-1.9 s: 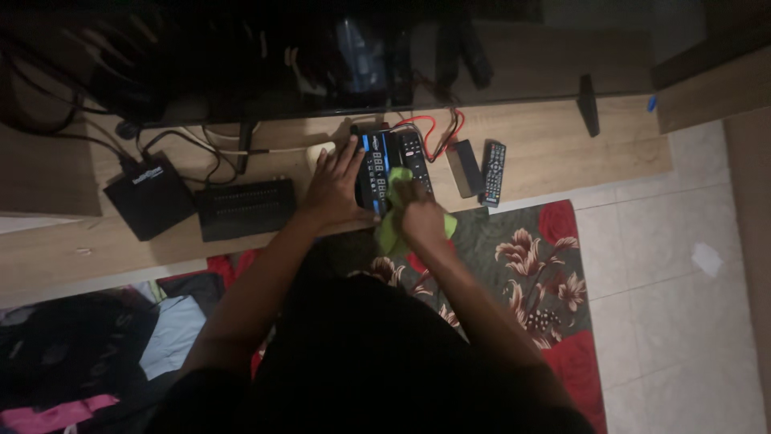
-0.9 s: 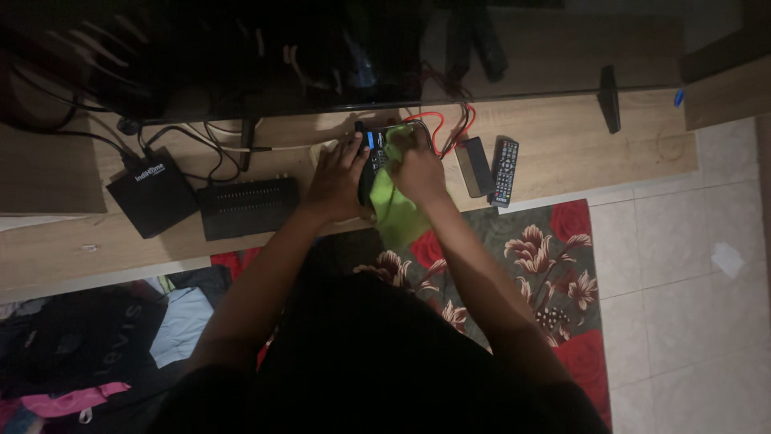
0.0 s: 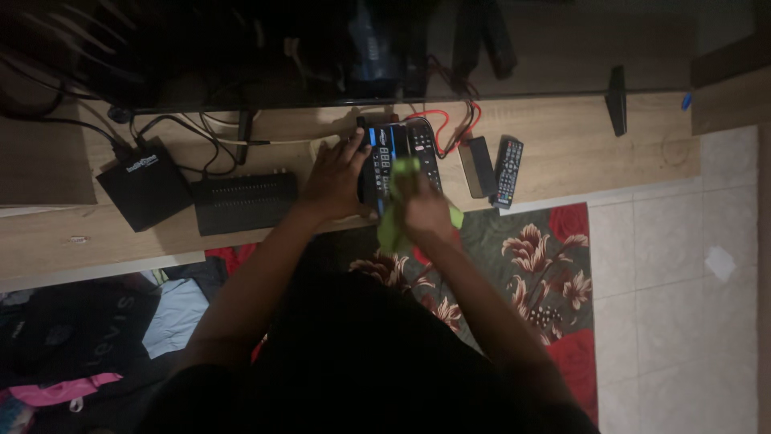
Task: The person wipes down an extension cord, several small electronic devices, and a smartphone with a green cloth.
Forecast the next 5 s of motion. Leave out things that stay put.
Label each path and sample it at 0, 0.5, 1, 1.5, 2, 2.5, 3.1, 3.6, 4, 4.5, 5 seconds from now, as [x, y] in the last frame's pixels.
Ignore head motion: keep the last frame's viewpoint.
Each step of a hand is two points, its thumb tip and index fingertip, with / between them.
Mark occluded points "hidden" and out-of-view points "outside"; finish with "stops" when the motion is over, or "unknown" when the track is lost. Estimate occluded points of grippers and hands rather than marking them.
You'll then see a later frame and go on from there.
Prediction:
green cloth: [399, 210] [398, 202] [387, 204] [384, 221] [386, 225] [381, 206] [379, 210] [380, 208] [379, 208] [373, 207] [373, 222]
left hand: [375, 220]/[366, 145] [373, 216]/[365, 148] [372, 209]/[367, 135] [366, 209]/[367, 131] [367, 215]/[362, 130] [370, 205]/[351, 121] [363, 203]/[348, 122] [357, 205]/[354, 129] [364, 207]/[355, 128] [352, 209]/[354, 127] [347, 197]/[354, 129]
right hand: [396, 201]/[396, 177] [391, 172]/[396, 139] [391, 174]/[395, 166] [393, 198]/[382, 175] [388, 218]/[377, 195] [378, 196]/[375, 174] [380, 199]/[380, 176] [382, 180]/[379, 164] [383, 179]/[382, 165] [379, 173]/[380, 160] [381, 217]/[388, 209]

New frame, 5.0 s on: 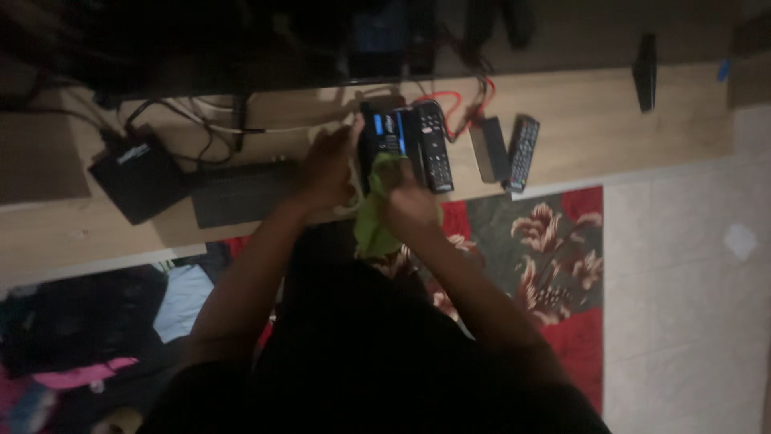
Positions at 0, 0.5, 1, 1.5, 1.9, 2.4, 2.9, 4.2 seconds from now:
green cloth: [377, 211] [423, 207] [414, 213] [462, 235] [469, 240] [436, 209] [424, 207] [438, 212]
black power inverter with blue-striped display: [387, 142] [387, 142] [401, 156] [405, 160] [433, 197] [417, 178] [410, 182] [415, 185]
left hand: [349, 188]/[355, 115] [379, 179]/[361, 122] [403, 194]/[399, 143] [407, 200]/[448, 190] [413, 221]/[467, 177] [387, 211]/[454, 167] [390, 214]/[455, 170] [401, 215]/[456, 161]
right hand: [386, 206]/[393, 198] [413, 229]/[425, 197] [398, 231]/[420, 206] [460, 245]/[481, 232] [476, 250]/[496, 232] [422, 234]/[431, 199] [421, 221]/[434, 194] [420, 236]/[434, 205]

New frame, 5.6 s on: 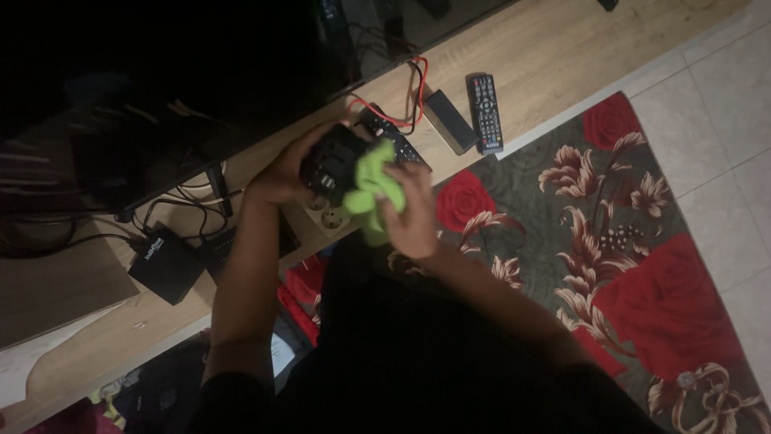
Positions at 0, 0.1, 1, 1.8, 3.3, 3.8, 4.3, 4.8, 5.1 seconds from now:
green cloth: [373, 188] [352, 188] [354, 195] [372, 178] [415, 208] [377, 214] [373, 203] [364, 196] [367, 194]
black power inverter with blue-striped display: [335, 164] [330, 159] [331, 158] [340, 167] [347, 184] [335, 179] stops
left hand: [320, 204]/[340, 124] [317, 201]/[338, 118] [319, 198]/[332, 111] [347, 200]/[322, 153] [357, 211]/[326, 168] [343, 203]/[312, 164] [358, 205]/[325, 166] [356, 203]/[326, 161] [355, 199]/[323, 158]
right hand: [382, 193]/[386, 166] [364, 194]/[372, 169] [362, 187]/[373, 163] [391, 180]/[382, 153] [441, 170]/[433, 174] [396, 177]/[403, 149] [372, 165]/[368, 145] [366, 169]/[343, 153] [370, 170]/[347, 150]

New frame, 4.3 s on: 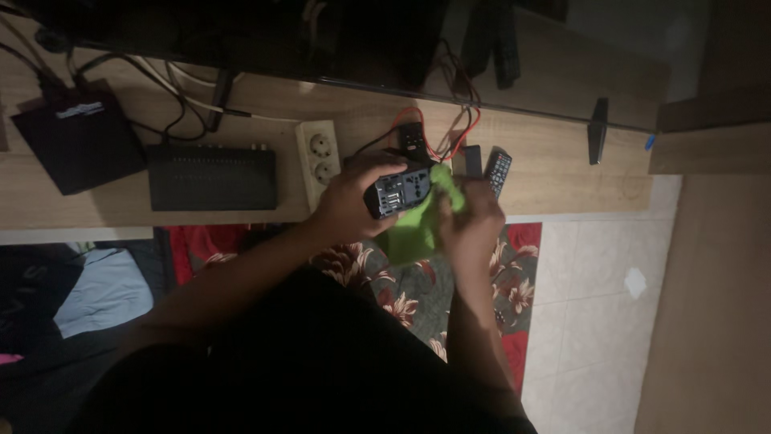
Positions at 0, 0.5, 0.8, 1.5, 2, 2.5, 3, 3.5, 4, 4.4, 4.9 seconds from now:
green cloth: [420, 223] [430, 217] [432, 216] [432, 222] [435, 216] [437, 220] [415, 209] [403, 213] [403, 214] [396, 214] [394, 217]
black power inverter with blue-striped display: [401, 192] [402, 187] [403, 186] [404, 181] [405, 189] [404, 179] [405, 182] [413, 179] [414, 177] [409, 174] [394, 140]
left hand: [402, 215]/[403, 165] [399, 212]/[404, 161] [402, 209]/[406, 158] [402, 207]/[406, 155] [403, 210]/[411, 164] [400, 201]/[404, 154] [399, 201]/[410, 154] [399, 201]/[407, 154] [388, 200]/[405, 154] [388, 198]/[404, 151] [393, 169]/[385, 111]
right hand: [440, 190]/[452, 173] [443, 194]/[440, 170] [443, 196]/[442, 169] [443, 193]/[442, 171] [443, 198]/[444, 169] [440, 209]/[444, 180] [417, 206]/[438, 195] [403, 209]/[421, 203] [411, 210]/[432, 203] [421, 199]/[437, 193] [431, 208]/[440, 205]

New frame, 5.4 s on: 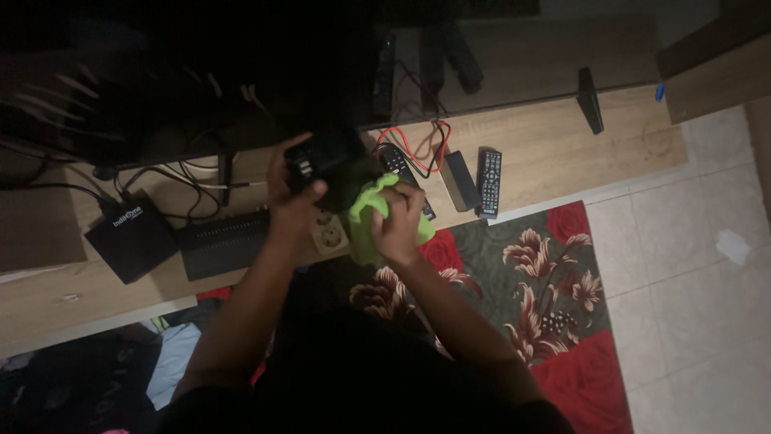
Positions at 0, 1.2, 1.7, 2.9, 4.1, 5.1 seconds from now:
green cloth: [376, 217] [376, 219] [409, 238] [422, 258] [416, 244] [372, 217]
black power inverter with blue-striped display: [325, 162] [338, 169] [385, 194] [363, 190] stops
left hand: [328, 186]/[308, 138] [336, 193]/[322, 148] [381, 213]/[380, 175] [367, 218]/[353, 201] [365, 232]/[357, 213] [373, 242]/[356, 215]
right hand: [376, 202]/[382, 187] [397, 177]/[395, 173] [396, 231]/[440, 177] [426, 236]/[438, 204] [410, 193]/[427, 193] [378, 216]/[376, 187]

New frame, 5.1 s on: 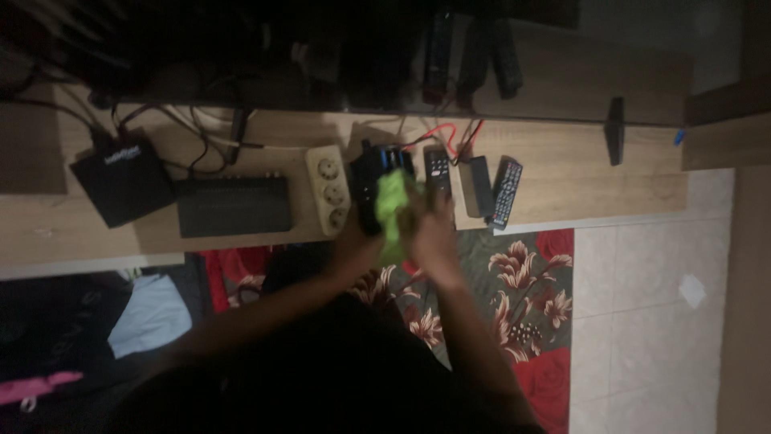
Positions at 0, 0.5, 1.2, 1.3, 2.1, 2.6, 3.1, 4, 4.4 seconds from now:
green cloth: [393, 211] [400, 208] [413, 224] [419, 225] [408, 220] [403, 219] [402, 271] [390, 248] [400, 221]
left hand: [383, 234]/[369, 203] [385, 234]/[370, 190] [393, 223]/[376, 182] [398, 221]/[374, 174] [382, 222]/[369, 167] [378, 220]/[365, 164] [389, 215]/[367, 165] [386, 215]/[365, 167] [382, 216]/[359, 165]
right hand: [398, 211]/[403, 180] [393, 209]/[409, 180] [419, 220]/[431, 206] [424, 222]/[433, 210] [409, 171]/[397, 150] [401, 158]/[387, 141] [407, 250]/[399, 233] [397, 216]/[390, 200] [390, 166]/[397, 157]

